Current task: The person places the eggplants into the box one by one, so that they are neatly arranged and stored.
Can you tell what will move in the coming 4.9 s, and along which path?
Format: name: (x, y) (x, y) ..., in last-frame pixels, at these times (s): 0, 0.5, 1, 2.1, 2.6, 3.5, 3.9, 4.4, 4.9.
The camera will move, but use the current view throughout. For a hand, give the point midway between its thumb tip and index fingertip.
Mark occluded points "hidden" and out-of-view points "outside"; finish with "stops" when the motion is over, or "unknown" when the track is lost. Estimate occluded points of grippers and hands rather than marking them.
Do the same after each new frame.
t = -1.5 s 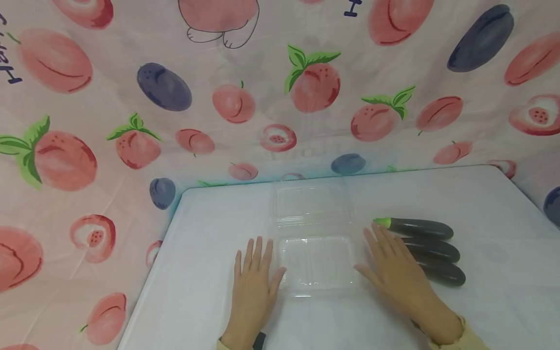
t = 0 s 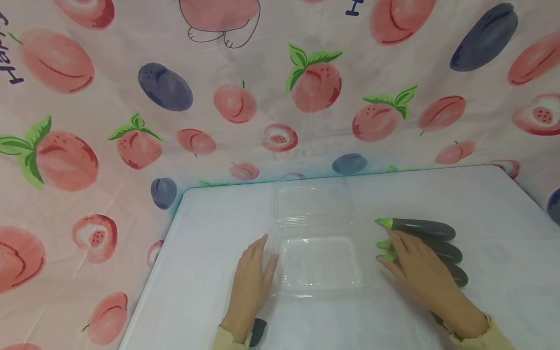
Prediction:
dark purple eggplant with green stem: (427, 268) (427, 268) (427, 268) (424, 267) (424, 265) (420, 256) (417, 248) (414, 241) (401, 236)
right hand: (384, 243) (389, 248) (395, 253) (404, 264) (404, 263) (399, 253) (396, 247) (394, 240) (382, 235)

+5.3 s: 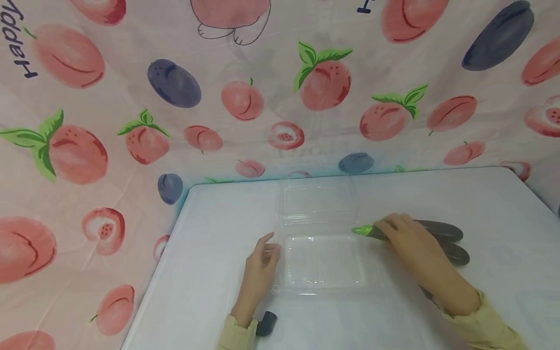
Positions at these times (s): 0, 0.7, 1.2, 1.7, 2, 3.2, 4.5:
dark purple eggplant with green stem: (399, 235) (382, 231) (372, 231) (362, 229) (357, 229) (337, 232) (325, 239)
right hand: (380, 234) (365, 229) (355, 229) (344, 229) (338, 229) (322, 234) (312, 240)

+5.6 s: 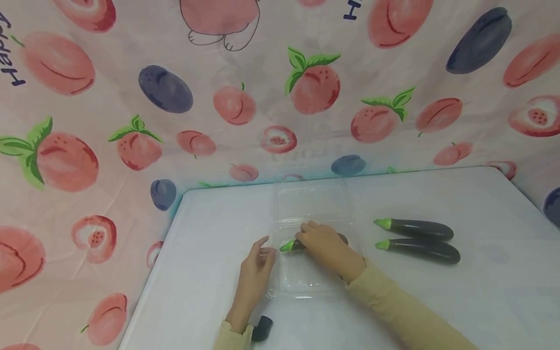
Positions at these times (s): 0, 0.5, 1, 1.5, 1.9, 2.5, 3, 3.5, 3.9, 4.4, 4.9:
right hand: (304, 243) (304, 244) (305, 244) (309, 243) (317, 240) (332, 236) (346, 234) (357, 234) (362, 234) (375, 234) (384, 238)

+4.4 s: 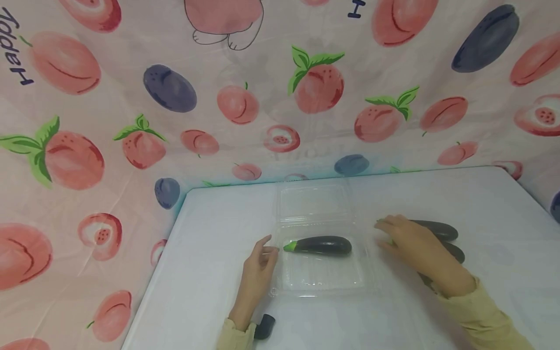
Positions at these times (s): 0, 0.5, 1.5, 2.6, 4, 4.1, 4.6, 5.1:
dark purple eggplant with green stem: (424, 248) (424, 248) (424, 247) (423, 240) (394, 224) (391, 225) (378, 229) (366, 233)
right hand: (378, 234) (388, 238) (396, 246) (396, 236) (366, 220) (363, 221) (349, 225) (339, 231)

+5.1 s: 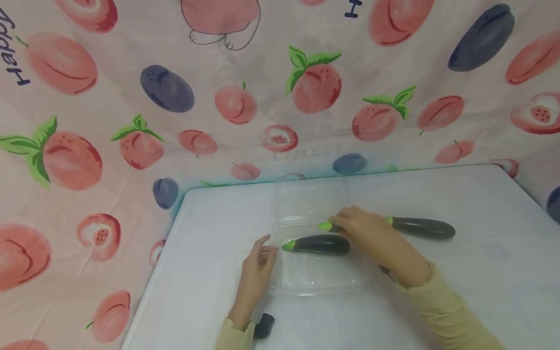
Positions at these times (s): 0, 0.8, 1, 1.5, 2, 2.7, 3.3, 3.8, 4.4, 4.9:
dark purple eggplant with green stem: (363, 231) (345, 238) (339, 241) (331, 245) (326, 249) (325, 253) stops
right hand: (337, 230) (319, 237) (316, 241) (309, 246) (306, 249) (305, 252) stops

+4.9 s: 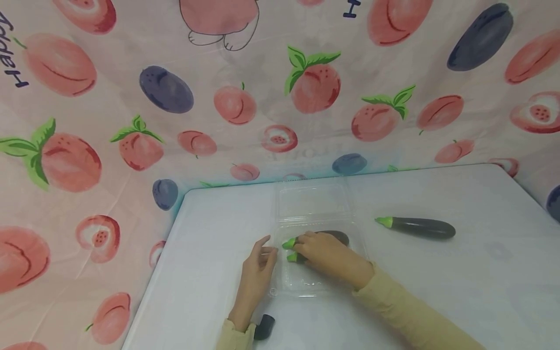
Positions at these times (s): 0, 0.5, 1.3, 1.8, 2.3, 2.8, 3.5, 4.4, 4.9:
right hand: (303, 256) (309, 254) (324, 247) (333, 242) (343, 237) (351, 232) (363, 228) (381, 226) (388, 226)

